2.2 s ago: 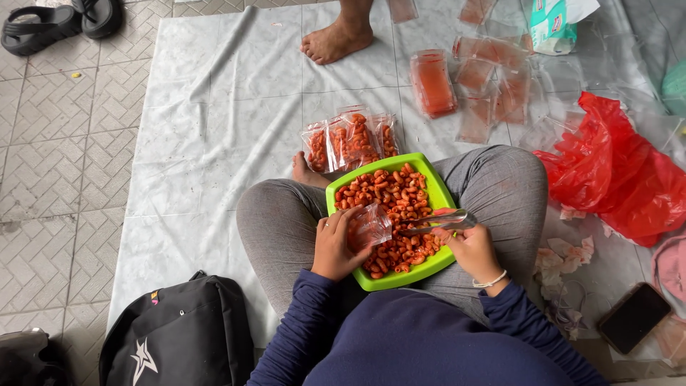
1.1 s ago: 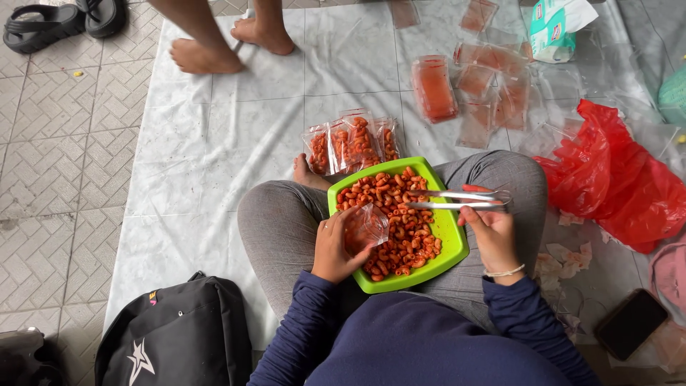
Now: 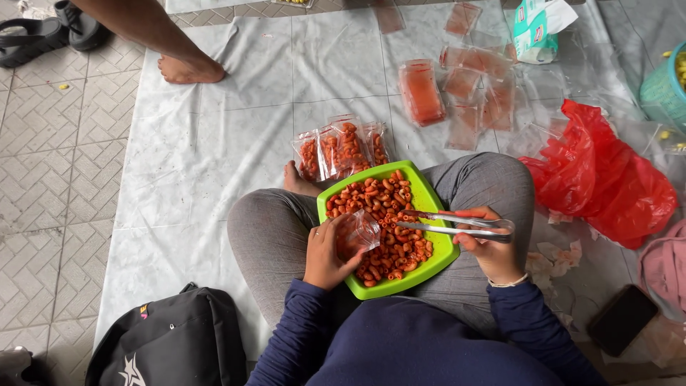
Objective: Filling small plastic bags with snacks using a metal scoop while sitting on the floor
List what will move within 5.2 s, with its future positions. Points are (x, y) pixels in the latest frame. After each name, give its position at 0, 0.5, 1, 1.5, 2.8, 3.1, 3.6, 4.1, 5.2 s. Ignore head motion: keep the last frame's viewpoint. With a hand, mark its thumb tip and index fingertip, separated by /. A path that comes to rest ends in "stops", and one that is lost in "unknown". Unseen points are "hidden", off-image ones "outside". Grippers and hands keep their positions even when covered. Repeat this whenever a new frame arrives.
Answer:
metal tongs: (456, 224) (432, 228) (453, 222) (421, 235) (433, 231) (448, 216) (422, 219) (405, 216) (431, 218)
small clear zip bag: (357, 234) (358, 238) (359, 237) (359, 237) (358, 238) (348, 237) (311, 245) (349, 241) (356, 236)
left hand: (367, 253)/(346, 215) (369, 256)/(351, 219) (369, 256)/(349, 218) (369, 255)/(350, 216) (368, 255)/(351, 217) (358, 254)/(333, 217) (338, 254)/(296, 226) (359, 260)/(337, 218) (364, 255)/(344, 215)
right hand: (454, 235)/(458, 213) (434, 236)/(430, 213) (441, 231)/(446, 211) (409, 249)/(409, 226) (420, 246)/(415, 220) (427, 225)/(430, 206) (402, 227)/(399, 206) (389, 226)/(387, 206) (417, 232)/(403, 205)

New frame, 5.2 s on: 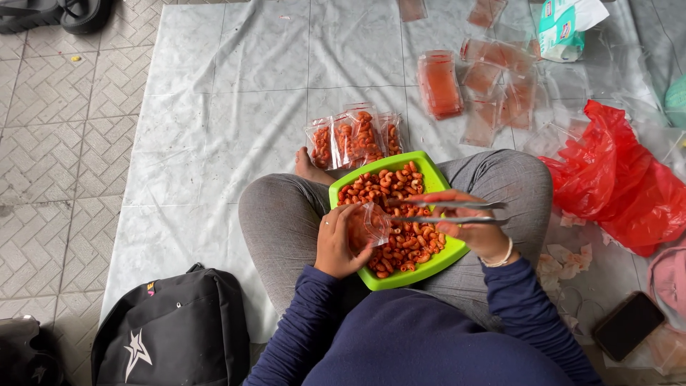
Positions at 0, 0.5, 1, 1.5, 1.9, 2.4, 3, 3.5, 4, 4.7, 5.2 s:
metal tongs: (448, 212) (441, 185) (435, 201) (451, 208) (419, 226) (424, 232) (456, 216) (431, 214) (439, 212) stops
small clear zip bag: (368, 226) (365, 225) (365, 224) (369, 227) (365, 229) (360, 224) (364, 226) (359, 226) (318, 222) (363, 240) (398, 260)
left hand: (375, 246)/(357, 205) (373, 245)/(355, 205) (374, 245)/(355, 206) (376, 247)/(360, 207) (375, 247)/(358, 207) (370, 240)/(349, 202) (372, 243)/(354, 205) (371, 242)/(351, 205) (328, 238)/(323, 198) (342, 218)/(360, 217) (395, 235)/(399, 226)
right hand: (433, 225)/(420, 197) (415, 194)/(418, 175) (413, 212)/(414, 193) (428, 219)/(421, 197) (398, 244)/(387, 219) (415, 244)/(407, 220) (429, 225)/(427, 207) (415, 226)/(405, 202) (411, 225)/(413, 196) (488, 199)/(491, 194) (405, 229)/(404, 225)

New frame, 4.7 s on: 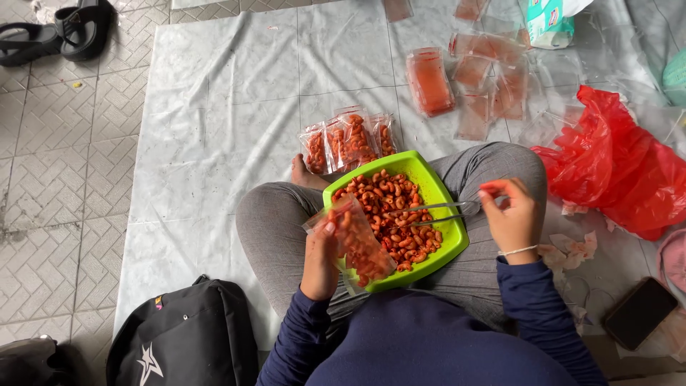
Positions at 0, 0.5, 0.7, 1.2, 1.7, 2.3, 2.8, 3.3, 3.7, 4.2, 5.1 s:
small clear zip bag: (354, 242) (389, 260) (382, 255) (384, 254) (390, 256) (390, 258) (289, 228) (285, 144) (319, 146) stops
left hand: (331, 222)/(350, 219) (384, 235)/(388, 226) (375, 234)/(380, 231) (374, 229)/(384, 226) (388, 234)/(387, 233) (377, 230)/(384, 231) (252, 217)/(259, 214) (261, 124)/(270, 124) (302, 118)/(307, 118) (301, 129)/(289, 122) (314, 123)/(286, 130)
right hand: (480, 192)/(482, 188) (394, 228)/(393, 225) (392, 233)/(391, 228) (393, 229)/(391, 228) (394, 229)/(396, 229) (401, 225)/(406, 228) (486, 196)/(489, 189) (495, 224)/(544, 202) (496, 222)/(542, 203) (499, 221)/(547, 202) (499, 213)/(547, 193)

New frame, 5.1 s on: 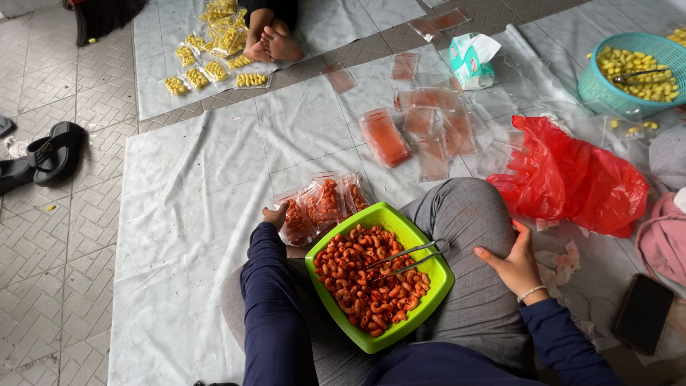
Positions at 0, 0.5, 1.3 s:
left hand: (288, 197)/(263, 209) (336, 203)/(328, 197) (345, 226)/(342, 229)
right hand: (478, 250)/(515, 221) (474, 242)/(510, 214) (487, 238)/(513, 216)

